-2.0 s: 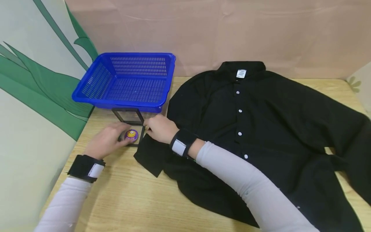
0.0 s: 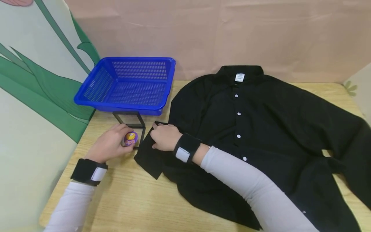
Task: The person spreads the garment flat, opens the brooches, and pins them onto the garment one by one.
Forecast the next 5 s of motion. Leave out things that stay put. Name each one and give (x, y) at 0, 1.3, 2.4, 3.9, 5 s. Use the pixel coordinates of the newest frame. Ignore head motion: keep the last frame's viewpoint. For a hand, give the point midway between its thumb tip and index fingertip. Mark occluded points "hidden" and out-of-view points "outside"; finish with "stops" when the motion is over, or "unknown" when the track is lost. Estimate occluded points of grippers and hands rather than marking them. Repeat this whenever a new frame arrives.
round purple and yellow brooch: (131, 138) (147, 138) (168, 134) (202, 135) (222, 129)
left hand: (142, 139) (158, 138) (180, 135) (215, 135) (235, 129)
right hand: (162, 142) (180, 135) (209, 128) (242, 120) (236, 130)

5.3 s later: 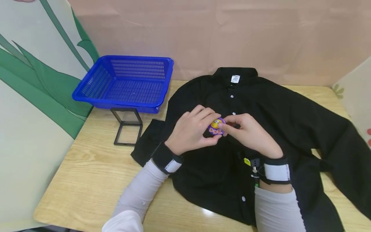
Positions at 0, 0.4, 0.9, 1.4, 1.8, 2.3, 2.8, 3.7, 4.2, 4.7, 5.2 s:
round purple and yellow brooch: (217, 126) (216, 120) (218, 114) (221, 110) (215, 111) (212, 112) (211, 114) (205, 116) (214, 105) (215, 106) (216, 102)
left hand: (230, 126) (226, 119) (221, 113) (225, 112) (222, 114) (221, 113) (220, 116) (215, 119) (220, 109) (219, 107) (219, 106)
right hand: (229, 129) (228, 123) (230, 114) (233, 110) (229, 112) (228, 112) (227, 114) (220, 114) (228, 107) (222, 110) (224, 108)

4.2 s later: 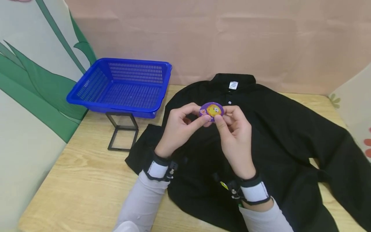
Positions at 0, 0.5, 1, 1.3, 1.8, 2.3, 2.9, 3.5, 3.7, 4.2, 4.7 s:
round purple and yellow brooch: (212, 111) (212, 113) (214, 109) (212, 111) (209, 116) (208, 116) (205, 116) (205, 120) (207, 122) (214, 112) (221, 106)
left hand: (217, 117) (217, 114) (217, 113) (216, 111) (216, 111) (213, 112) (213, 116) (210, 118) (213, 120) (220, 111) (228, 106)
right hand: (225, 115) (220, 117) (222, 116) (219, 114) (226, 112) (224, 114) (221, 115) (221, 117) (223, 119) (229, 109) (242, 100)

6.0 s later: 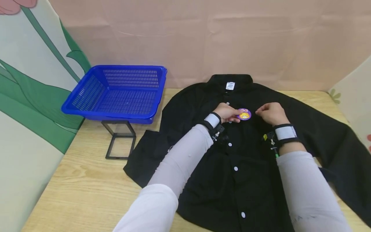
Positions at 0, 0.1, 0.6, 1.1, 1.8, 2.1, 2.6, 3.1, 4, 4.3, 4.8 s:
round purple and yellow brooch: (243, 114) (244, 116) (253, 115) stops
left hand: (251, 114) (252, 115) (259, 114) stops

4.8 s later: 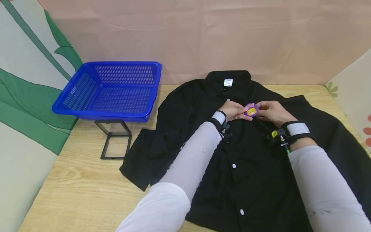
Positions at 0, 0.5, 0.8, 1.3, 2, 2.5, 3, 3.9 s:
left hand: (258, 111) (258, 110) (257, 111) (256, 112) (256, 112) (256, 112) (252, 112) (241, 116)
right hand: (260, 112) (264, 110) (262, 111) (260, 113) (259, 113) (259, 112) (265, 111) (280, 104)

